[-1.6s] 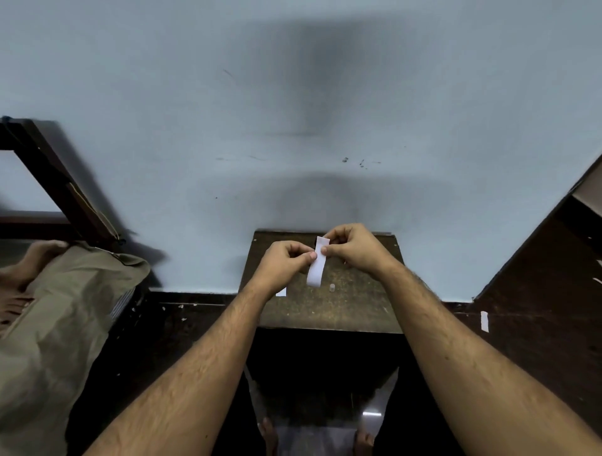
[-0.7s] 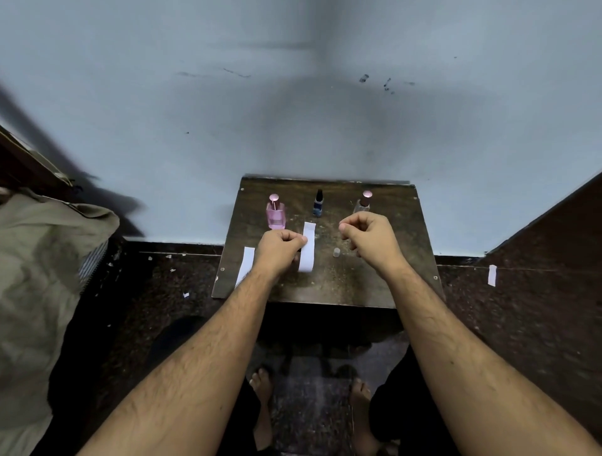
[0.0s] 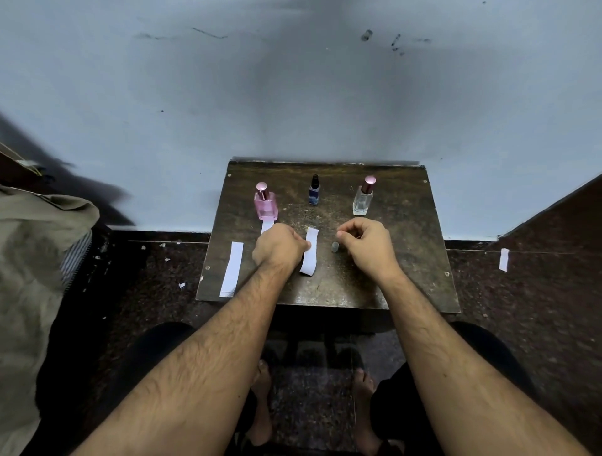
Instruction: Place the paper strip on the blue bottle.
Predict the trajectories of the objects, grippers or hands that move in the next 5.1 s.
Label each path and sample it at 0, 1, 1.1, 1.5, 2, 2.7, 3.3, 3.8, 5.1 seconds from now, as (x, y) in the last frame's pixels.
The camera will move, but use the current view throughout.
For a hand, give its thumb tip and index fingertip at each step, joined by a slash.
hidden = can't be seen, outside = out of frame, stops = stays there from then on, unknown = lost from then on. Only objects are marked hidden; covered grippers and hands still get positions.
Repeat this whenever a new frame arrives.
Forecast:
small clear cap: (335, 246) (332, 241) (333, 227) (325, 177) (315, 180) (316, 184) stops
left hand: (307, 240)/(300, 246) (310, 214)/(308, 206) (313, 210)/(307, 197) (318, 197)/(314, 176) (316, 193)/(315, 182) (314, 195)/(318, 184) (310, 205)/(316, 191) (300, 213)/(302, 203) (302, 235)/(303, 235)
right hand: (338, 234)/(338, 235) (331, 241)/(330, 237) (334, 227)/(333, 222) (327, 175)/(325, 168) (319, 176)/(315, 172) (315, 180)/(317, 181) (321, 192)/(319, 186) (331, 217)/(326, 215) (316, 225)/(315, 228)

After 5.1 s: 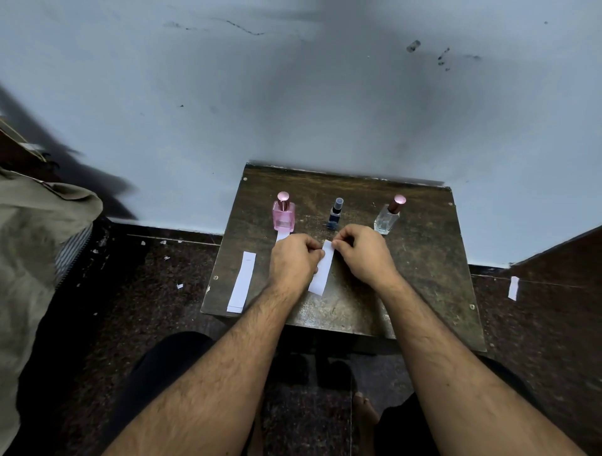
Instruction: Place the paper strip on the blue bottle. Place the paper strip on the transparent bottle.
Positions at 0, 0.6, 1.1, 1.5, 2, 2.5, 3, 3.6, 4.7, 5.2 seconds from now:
white paper strip: (323, 268) (329, 258) stops
white paper strip: (242, 281) (242, 281) (242, 281) (242, 281) (242, 281) (242, 281) (242, 281) (242, 281) (253, 274) (253, 272)
left hand: (320, 251)/(321, 250) (327, 243)/(327, 233) (326, 242)/(327, 232) (325, 240)/(324, 233) (325, 240)/(324, 237) (324, 239)/(323, 238) (324, 238)/(323, 239) (298, 249)/(297, 241) (222, 303)/(227, 292) (216, 297)/(232, 282)
right hand: (336, 241)/(334, 244) (342, 223)/(344, 217) (332, 218)/(337, 214) (333, 227)/(336, 222) (332, 228)/(334, 221) (330, 229)/(333, 221) (332, 232)/(335, 211) (344, 248)/(349, 239) (237, 295)/(246, 287) (243, 283)/(242, 281)

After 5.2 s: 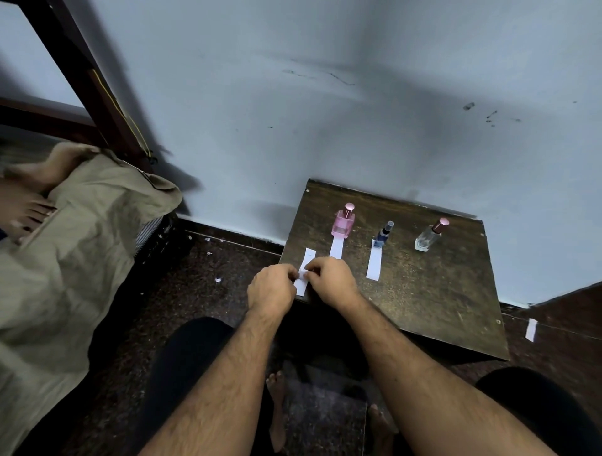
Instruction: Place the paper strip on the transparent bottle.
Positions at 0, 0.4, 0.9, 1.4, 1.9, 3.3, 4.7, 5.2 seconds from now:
white paper strip: (305, 270) (307, 266) (310, 261) (310, 259) (315, 201) (387, 230) (384, 277) (387, 270)
transparent glass perfume bottle: (427, 239) (427, 239) (427, 239) (427, 239) (427, 239) (427, 239) (429, 239) (436, 247)
left hand: (287, 279)/(298, 270) (287, 282)/(301, 271) (292, 278)/(300, 271) (302, 260)/(290, 262) (294, 269)/(287, 266) (411, 225)/(406, 231) (408, 253)/(415, 252) (416, 248)/(421, 245)
right hand: (306, 273)/(304, 272) (312, 273)/(310, 265) (314, 268)/(311, 260) (320, 255)/(318, 258) (329, 196)/(324, 197) (437, 270)/(430, 264) (428, 246)/(441, 227) (438, 244)/(442, 231)

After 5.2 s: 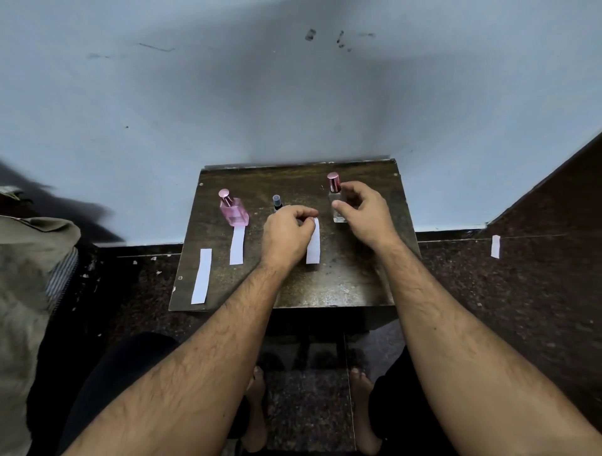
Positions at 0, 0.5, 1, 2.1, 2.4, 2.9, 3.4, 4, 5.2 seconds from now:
white paper strip: (313, 242) (321, 236) (331, 225) (351, 223) (345, 224) (324, 222) (288, 176) (217, 69) hidden
transparent glass perfume bottle: (338, 207) (345, 234) (372, 220) (382, 183) (380, 185) (363, 201) (384, 204) (429, 139) hidden
metallic pink bottle cap: (334, 181) (329, 211) (337, 202) (361, 196) (356, 207) stops
left hand: (309, 216)/(316, 210) (331, 198)/(326, 204) (332, 189)/(332, 202) (361, 197)/(345, 195) (358, 201)/(340, 195) (325, 202)/(315, 190) (284, 148)/(279, 156) (164, 42)/(169, 59) unknown
right hand: (334, 203)/(337, 188) (335, 231)/(331, 211) (365, 213)/(368, 204) (378, 173)/(384, 170) (375, 174)/(382, 171) (356, 192)/(362, 186) (386, 178)/(356, 164) (421, 5)/outside unknown

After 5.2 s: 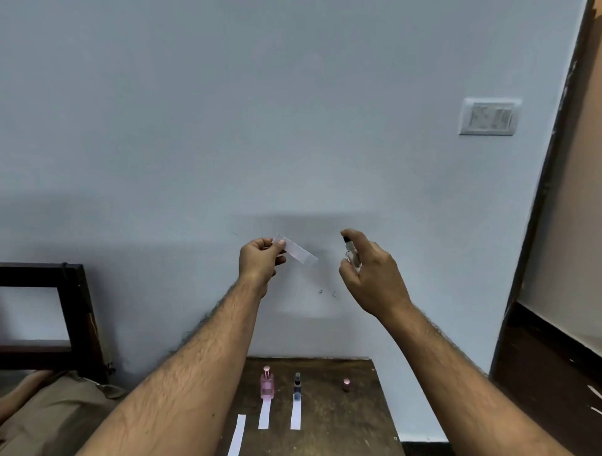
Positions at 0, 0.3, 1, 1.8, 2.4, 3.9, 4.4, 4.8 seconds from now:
white paper strip: (296, 250) (297, 242) (310, 252) (306, 253) (313, 263) (307, 384) (311, 411) (316, 415)
transparent glass perfume bottle: (353, 257) (354, 252) (352, 262) (360, 263) (367, 268) (341, 370) (334, 388) (331, 389)
left hand: (281, 240)/(280, 243) (282, 234)/(280, 237) (292, 244)/(289, 247) (292, 244)/(288, 248) (298, 254)/(296, 257) (299, 375)/(300, 378) (304, 399)/(304, 403) (310, 401)/(310, 403)
right hand: (348, 260)/(342, 233) (350, 255)/(343, 226) (350, 264)/(345, 239) (359, 266)/(355, 238) (362, 272)/(362, 241) (336, 368)/(339, 359) (329, 386)/(331, 376) (327, 386)/(328, 375)

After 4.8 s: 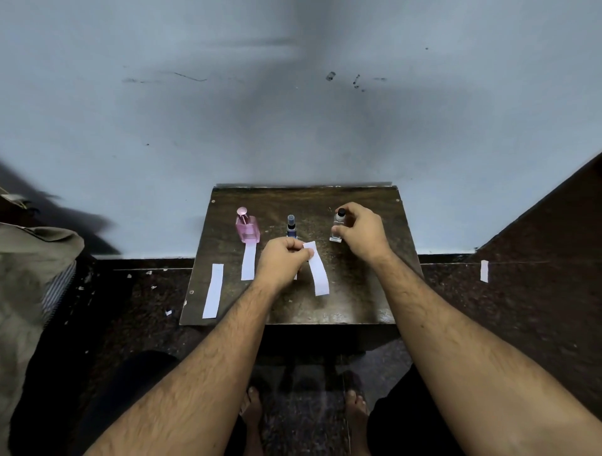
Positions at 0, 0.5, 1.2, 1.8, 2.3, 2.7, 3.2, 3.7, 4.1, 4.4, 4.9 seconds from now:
white paper strip: (318, 269) (328, 263) (338, 261) (339, 263) (339, 261) (330, 253) (328, 218) (326, 101) outside hidden (395, 73)
metallic pink bottle cap: (362, 224) (362, 224) (364, 197) (345, 211) (343, 209) (346, 219) (351, 241) stops
left hand: (310, 252)/(310, 255) (323, 246)/(321, 237) (336, 241)/(330, 210) (337, 241)/(336, 213) (337, 241)/(323, 212) (326, 236)/(303, 209) (322, 191)/(284, 133) (329, 22)/outside unknown
right hand: (334, 229)/(337, 214) (351, 228)/(345, 198) (358, 198)/(363, 188) (340, 215)/(338, 200) (339, 217)/(338, 198) (340, 209)/(340, 214) (336, 181)/(342, 193) (362, 31)/(378, 37) unknown

